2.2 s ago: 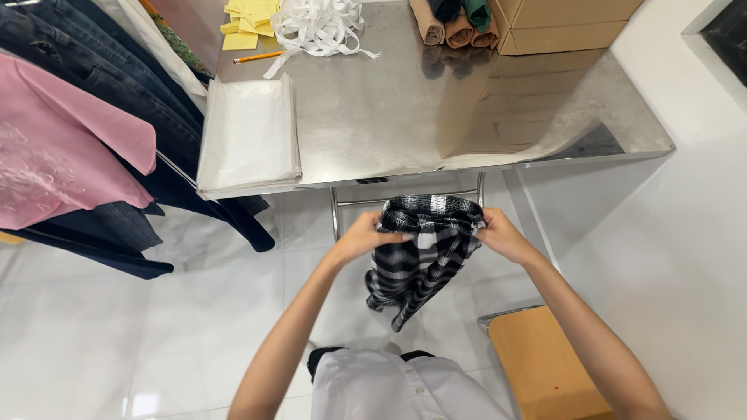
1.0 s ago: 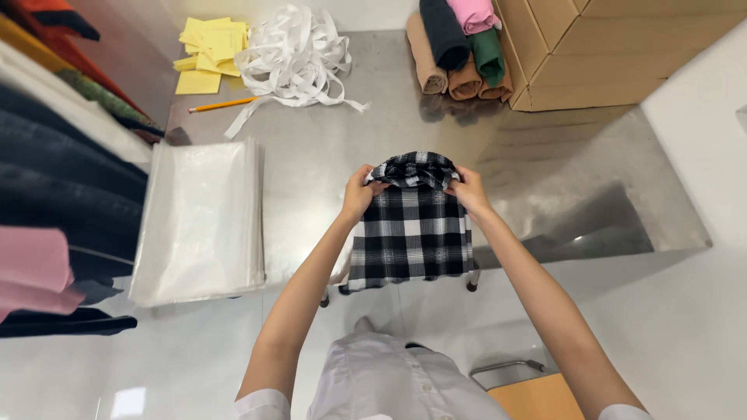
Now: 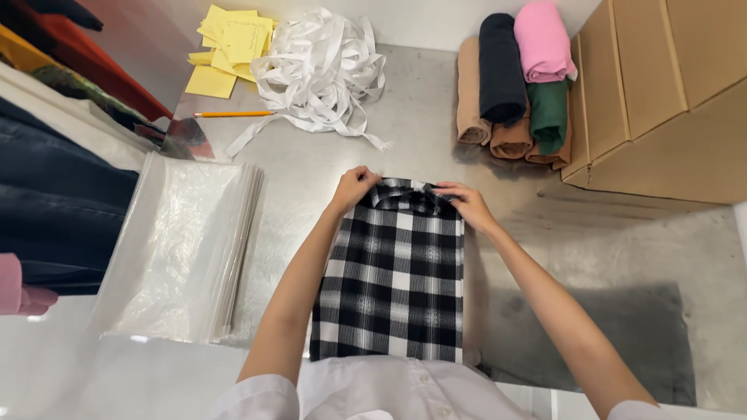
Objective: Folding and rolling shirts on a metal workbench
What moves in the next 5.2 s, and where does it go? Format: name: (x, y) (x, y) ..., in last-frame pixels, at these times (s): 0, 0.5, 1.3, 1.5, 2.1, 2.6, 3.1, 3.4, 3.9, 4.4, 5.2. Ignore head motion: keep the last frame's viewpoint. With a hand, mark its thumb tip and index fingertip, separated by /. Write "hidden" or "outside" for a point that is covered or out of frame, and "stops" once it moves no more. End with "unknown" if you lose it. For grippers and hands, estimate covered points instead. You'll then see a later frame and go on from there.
black and white plaid garment: (393, 271) (385, 277) (389, 277) (390, 284) (388, 280) (385, 286) (390, 291) (393, 284) (390, 281) (393, 278) (398, 281)
left hand: (381, 179)/(377, 183) (377, 180)/(366, 163) (383, 212)/(385, 182) (387, 214)/(388, 198) (382, 240)/(373, 225) (363, 237)/(363, 204) (364, 208)/(369, 199) (348, 236)/(358, 214) (365, 226)/(382, 201) (374, 196)/(388, 181) (378, 230)/(384, 200)
right hand: (452, 202)/(434, 190) (447, 184)/(447, 171) (426, 213)/(424, 197) (431, 223)/(428, 213) (427, 232)/(425, 225) (420, 244)/(418, 216) (435, 230)/(431, 216) (428, 254)/(430, 231) (420, 243)/(418, 216) (431, 211)/(428, 192) (426, 230)/(424, 204)

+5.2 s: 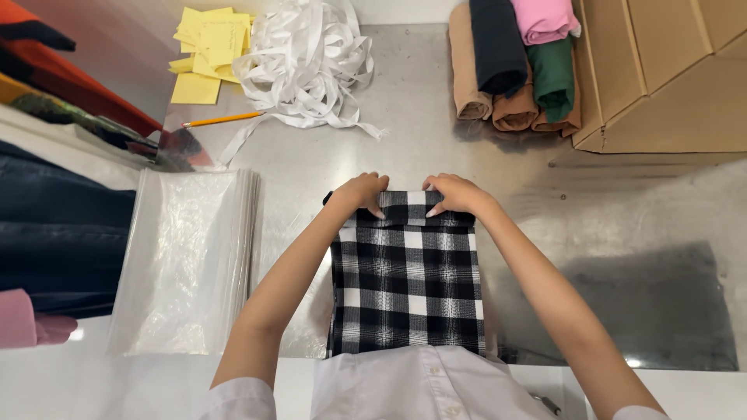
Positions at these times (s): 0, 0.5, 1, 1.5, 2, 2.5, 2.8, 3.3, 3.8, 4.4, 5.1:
black and white plaid garment: (406, 272) (402, 275) (398, 283) (398, 287) (388, 272) (380, 274) (378, 276) (379, 274) (380, 278) (372, 274) (369, 280)
left hand: (381, 222)/(384, 189) (372, 224)/(382, 196) (372, 254)/(376, 229) (368, 257)/(374, 217) (355, 203)/(365, 188) (358, 225)/(365, 194) (356, 207)/(361, 185) (390, 217)/(382, 192) (380, 214)/(381, 194) (341, 229)/(350, 192) (317, 233)/(330, 198)
right hand: (429, 216)/(424, 189) (433, 229)/(429, 207) (423, 260)/(423, 228) (417, 266)/(416, 229) (418, 221)/(410, 199) (413, 236)/(405, 200) (401, 213)/(409, 195) (401, 218)/(413, 192) (414, 229)/(416, 196) (404, 224)/(401, 206) (404, 226)/(398, 218)

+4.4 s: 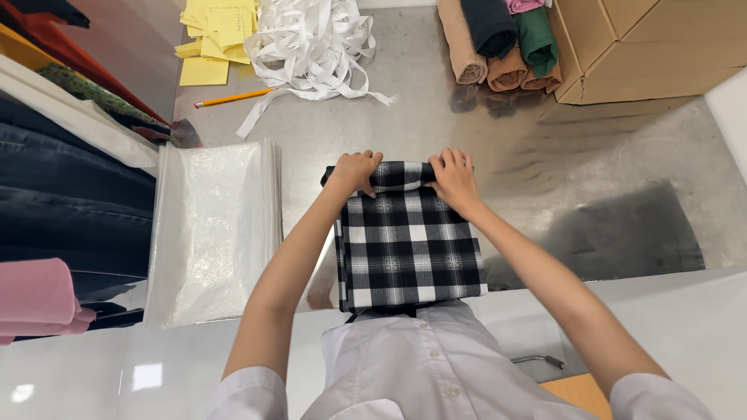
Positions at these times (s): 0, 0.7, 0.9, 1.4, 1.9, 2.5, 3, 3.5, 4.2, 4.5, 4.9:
black and white plaid garment: (407, 236) (405, 241) (408, 242) (401, 242) (410, 243) (409, 242) (408, 246) (404, 244) (398, 255) stops
left hand: (372, 198)/(376, 162) (348, 205)/(358, 169) (344, 194)/(349, 172) (329, 193)/(343, 176) (324, 179)/(330, 156) (382, 221)/(373, 211) (347, 209)/(334, 216) (351, 220)/(318, 201) (354, 211)/(367, 198) (359, 206)/(378, 187) (392, 213)/(369, 178)
right hand: (434, 184)/(433, 164) (435, 185)/(430, 176) (436, 185)/(427, 179) (444, 202)/(434, 181) (456, 197)/(461, 169) (456, 202)/(429, 191) (416, 197)/(413, 170) (406, 204)/(399, 177) (421, 226)/(410, 203) (435, 218)/(420, 192) (407, 234)/(412, 197)

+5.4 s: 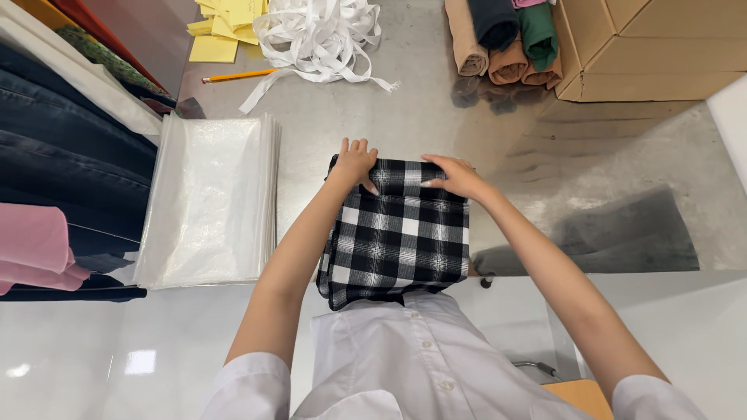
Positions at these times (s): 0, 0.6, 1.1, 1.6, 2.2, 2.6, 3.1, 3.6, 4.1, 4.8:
black and white plaid garment: (396, 228) (392, 215) (403, 196) (401, 181) (397, 185) (400, 182) (401, 183) (400, 182) (387, 172) (389, 169)
left hand: (378, 196)/(373, 154) (364, 163)/(369, 143) (371, 167)/(381, 143) (365, 151)/(373, 143) (412, 149)/(399, 123) (402, 160)/(390, 129) (396, 157)/(389, 131) (379, 165)/(387, 127) (363, 143)/(375, 130) (348, 158)/(373, 135)
right hand: (425, 183)/(421, 155) (420, 172)/(417, 150) (425, 158)/(418, 140) (404, 153)/(419, 126) (409, 159)/(420, 141) (425, 153)/(436, 127) (415, 142)/(421, 113) (402, 160)/(396, 126) (404, 161)/(394, 129) (431, 153)/(454, 105)

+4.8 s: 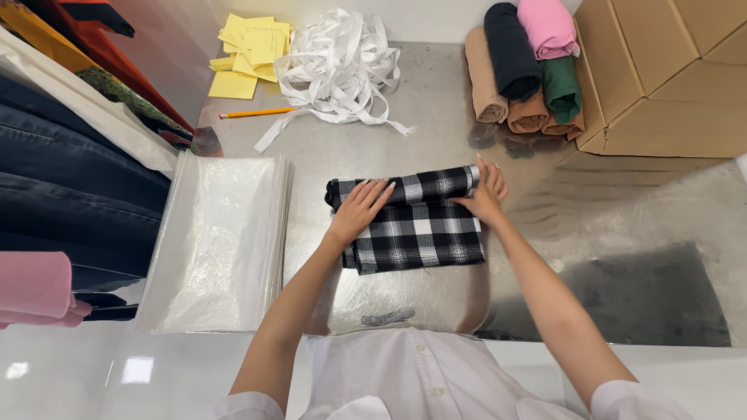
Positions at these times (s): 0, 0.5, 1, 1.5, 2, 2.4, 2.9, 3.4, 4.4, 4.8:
black and white plaid garment: (407, 218) (407, 225) (405, 219) (405, 217) (405, 212) (403, 210) (405, 222) (401, 228) (418, 227) (454, 191)
left hand: (365, 206)/(393, 186) (381, 228)/(396, 212) (384, 225)/(381, 196) (384, 227)/(392, 177) (384, 232)/(397, 181) (380, 221)/(396, 181) (385, 230)/(396, 213) (402, 262)/(397, 225) (407, 209)/(393, 197) (456, 198)/(425, 199)
right hand: (451, 202)/(478, 156) (464, 174)/(456, 159) (407, 218)/(405, 180) (401, 212)/(406, 174) (407, 211)/(402, 176) (405, 209)/(402, 184) (424, 237)/(416, 202) (417, 246)/(413, 209) (420, 249)/(435, 224) (448, 204)/(472, 196)

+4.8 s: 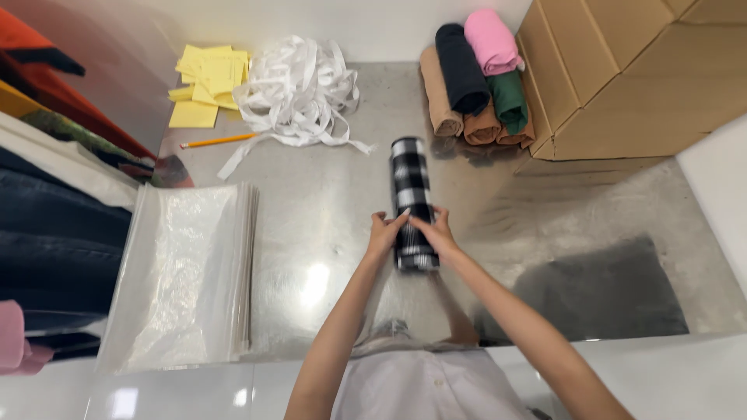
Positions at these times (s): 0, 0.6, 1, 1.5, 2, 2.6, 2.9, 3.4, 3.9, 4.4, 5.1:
black and white plaid garment: (412, 203) (408, 152) (393, 105) (361, 81) (355, 88) stops
left hand: (411, 210)/(386, 212) (408, 183)/(403, 195) (401, 130)/(389, 142) (355, 112)/(340, 125) (379, 146)/(367, 130) (383, 213)/(383, 199) (382, 250)/(385, 250) (287, 326)/(300, 318) outside outside outside
right hand: (403, 217)/(428, 207) (432, 180)/(427, 173) (452, 171)/(448, 165) (461, 169)/(459, 161) (464, 187)/(464, 180) (459, 226)/(459, 211) (451, 298)/(451, 278) (494, 360)/(492, 344) outside outside outside

